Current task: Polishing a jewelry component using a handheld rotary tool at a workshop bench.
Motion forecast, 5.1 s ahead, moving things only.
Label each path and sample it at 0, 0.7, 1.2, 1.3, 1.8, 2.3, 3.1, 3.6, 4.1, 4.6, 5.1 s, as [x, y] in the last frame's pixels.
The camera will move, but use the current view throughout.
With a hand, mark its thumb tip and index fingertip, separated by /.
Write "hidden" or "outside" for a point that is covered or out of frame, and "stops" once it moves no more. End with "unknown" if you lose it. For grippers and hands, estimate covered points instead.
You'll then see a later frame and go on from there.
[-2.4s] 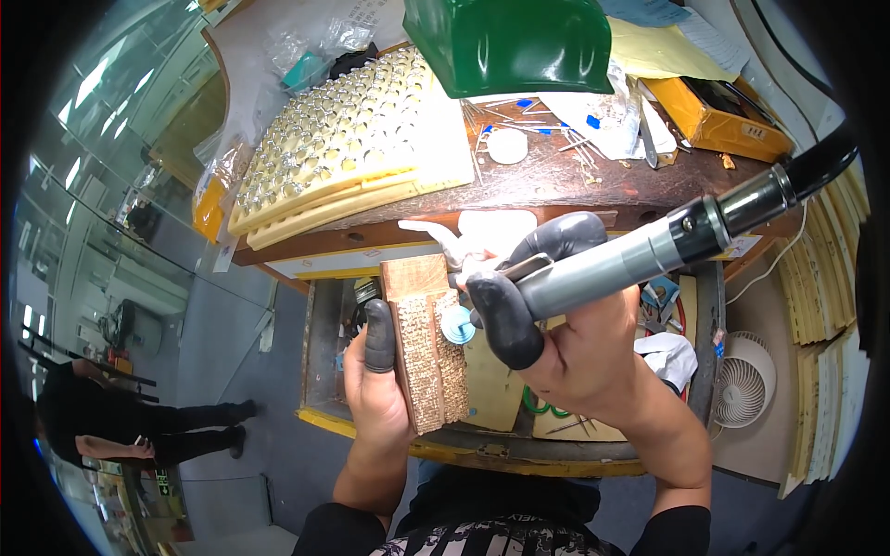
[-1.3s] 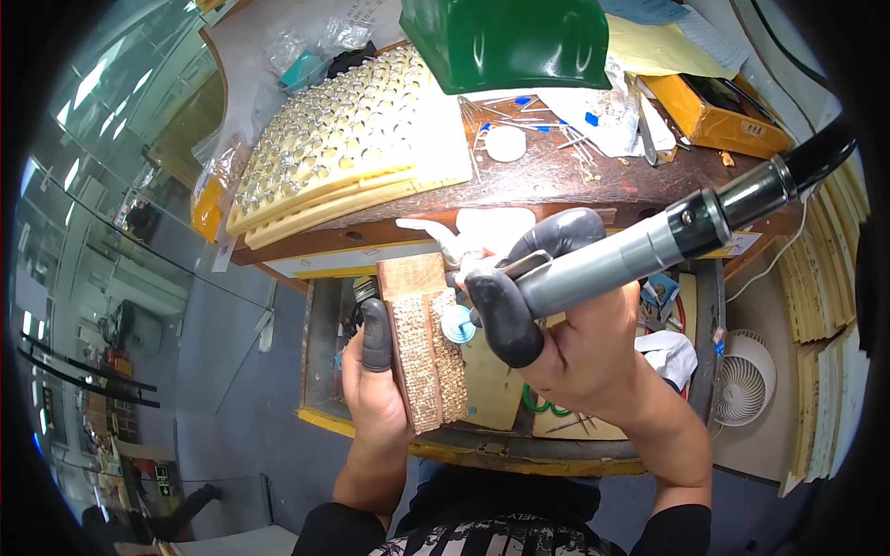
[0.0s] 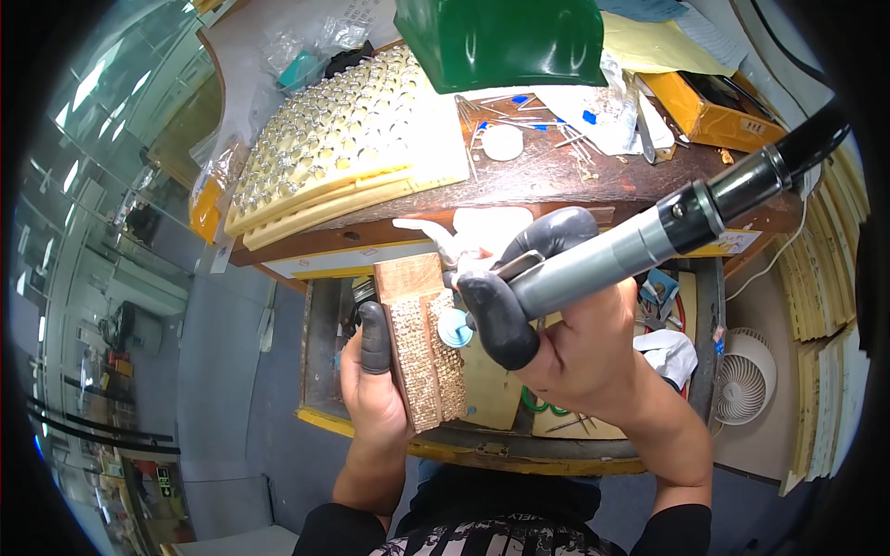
right hand: [475, 292]/[479, 278] [483, 289]/[478, 283] [480, 288]/[475, 282] [479, 291]/[475, 285] [481, 292]/[478, 285] [481, 292]/[479, 294] [484, 289]/[481, 296] [480, 289]/[473, 286] [482, 285]/[477, 290] [482, 285]/[483, 294] [478, 293]/[476, 296]

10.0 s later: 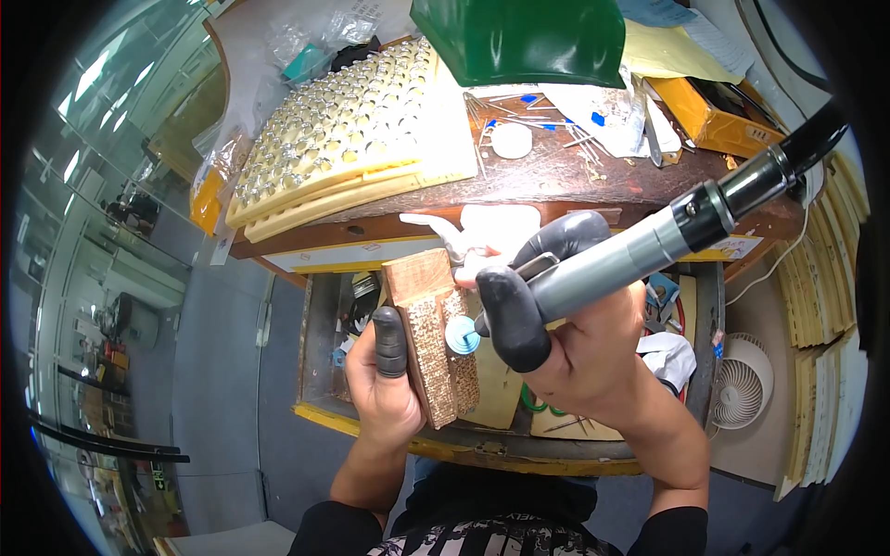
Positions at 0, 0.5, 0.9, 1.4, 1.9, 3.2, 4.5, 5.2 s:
right hand: [486, 286]/[497, 301] [487, 285]/[490, 292] [485, 291]/[483, 288] [486, 288]/[482, 289] [494, 285]/[496, 301] [498, 280]/[494, 290] [498, 280]/[490, 288] [500, 283]/[495, 294]

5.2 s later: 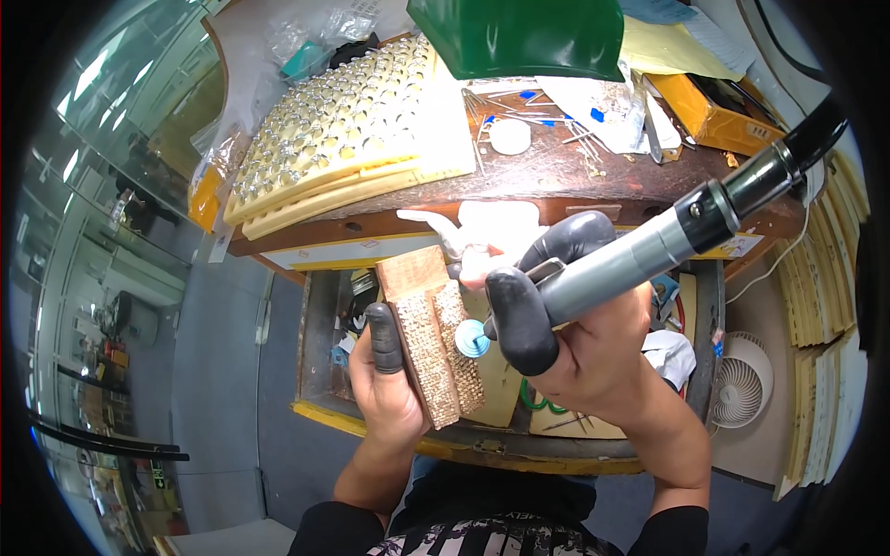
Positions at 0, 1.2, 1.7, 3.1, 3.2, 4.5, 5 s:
left hand: [365, 330]/[416, 298] [358, 323]/[421, 301] [374, 329]/[422, 291] [379, 308]/[424, 285] [380, 307]/[424, 285] [369, 307]/[425, 286] [378, 311]/[423, 286]
right hand: [498, 279]/[493, 291] [499, 276]/[497, 276] [500, 273]/[506, 278] [502, 274]/[490, 283] stops

